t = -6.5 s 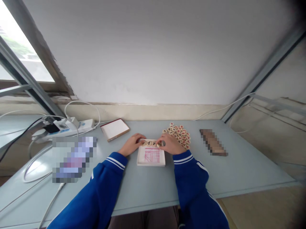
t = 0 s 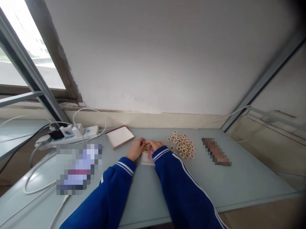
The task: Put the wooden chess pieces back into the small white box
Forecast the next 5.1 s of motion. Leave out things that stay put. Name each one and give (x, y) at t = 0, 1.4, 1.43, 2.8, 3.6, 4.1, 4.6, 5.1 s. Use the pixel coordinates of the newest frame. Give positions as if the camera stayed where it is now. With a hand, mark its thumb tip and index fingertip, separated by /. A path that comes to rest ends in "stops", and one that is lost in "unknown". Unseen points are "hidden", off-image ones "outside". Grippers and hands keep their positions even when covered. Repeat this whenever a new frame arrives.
round wooden chess piece: hidden (167, 139) (165, 140) (153, 146) stops
round wooden chess piece: hidden hidden hidden hidden (170, 138) (165, 142) (158, 146) (158, 146)
left hand: (145, 142)/(147, 143) (148, 145)/(147, 140) (149, 146)/(147, 140) (150, 149)/(149, 139) (150, 146)/(149, 140) stops
right hand: (149, 151)/(147, 145) (164, 142)/(165, 139) (162, 142)/(163, 139) (154, 149)/(153, 144) (170, 138)/(169, 135) (164, 144)/(164, 141) (160, 150)/(158, 145) (161, 146)/(160, 145)

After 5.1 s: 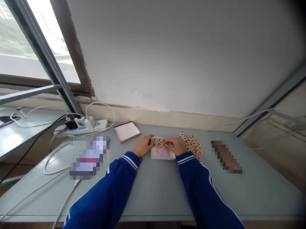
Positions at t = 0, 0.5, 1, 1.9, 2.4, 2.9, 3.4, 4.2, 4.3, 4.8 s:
round wooden chess piece: hidden hidden hidden hidden hidden hidden (178, 138) (169, 139) (164, 141) (157, 149)
right hand: (166, 144)/(166, 143) (179, 142)/(174, 138) (171, 143)/(170, 139) (175, 139)/(173, 136) (177, 141)/(176, 135) (179, 141)/(178, 136) (179, 141)/(178, 137) (170, 141)/(170, 138) (165, 145)/(164, 140) (159, 155)/(156, 149)

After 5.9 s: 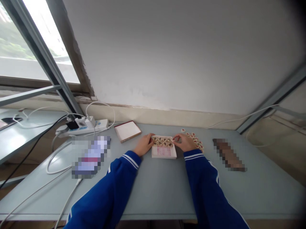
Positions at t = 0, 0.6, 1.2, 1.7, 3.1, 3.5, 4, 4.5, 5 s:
round wooden chess piece: hidden (183, 140) (174, 140) (159, 147) (155, 147) stops
round wooden chess piece: hidden hidden hidden hidden (175, 137) (160, 147) stops
right hand: (174, 141)/(174, 139) (183, 143)/(184, 139) (173, 142)/(173, 138) (158, 152)/(157, 147) (175, 139)/(175, 136) (161, 152)/(157, 146) (163, 150)/(164, 150) (185, 143)/(189, 143) (185, 146)/(187, 145)

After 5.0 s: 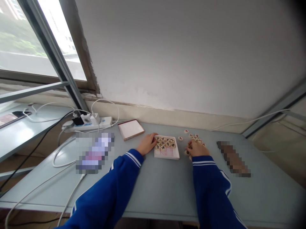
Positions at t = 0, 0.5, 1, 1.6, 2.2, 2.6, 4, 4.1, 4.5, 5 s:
round wooden chess piece: (188, 146) (177, 143) (169, 149) stops
round wooden chess piece: hidden hidden hidden hidden (186, 151) (173, 150) stops
round wooden chess piece: hidden hidden hidden hidden hidden hidden (189, 145) (184, 144) (166, 148) (163, 150)
right hand: (188, 148)/(190, 146) (177, 144)/(178, 141) (170, 152)/(173, 150) (179, 151)/(182, 148) (187, 153)/(185, 150) (175, 154)/(173, 150) (189, 146)/(191, 145) (185, 145)/(187, 144) (168, 151)/(168, 146) (165, 153)/(163, 148)

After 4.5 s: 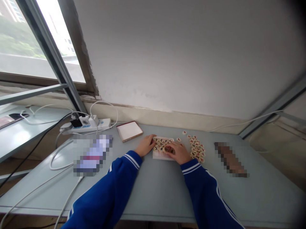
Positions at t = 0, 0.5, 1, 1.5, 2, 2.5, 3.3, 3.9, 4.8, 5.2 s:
round wooden chess piece: (164, 149) (162, 151) (161, 153) (157, 154) stops
round wooden chess piece: hidden hidden hidden hidden hidden (191, 157) (170, 150) (162, 154) stops
round wooden chess piece: hidden hidden hidden hidden hidden hidden hidden hidden (193, 153) (181, 150)
right hand: (166, 152)/(166, 147) (163, 155)/(162, 149) (163, 154)/(160, 152) (161, 157)/(156, 153) (170, 151)/(170, 150) unknown

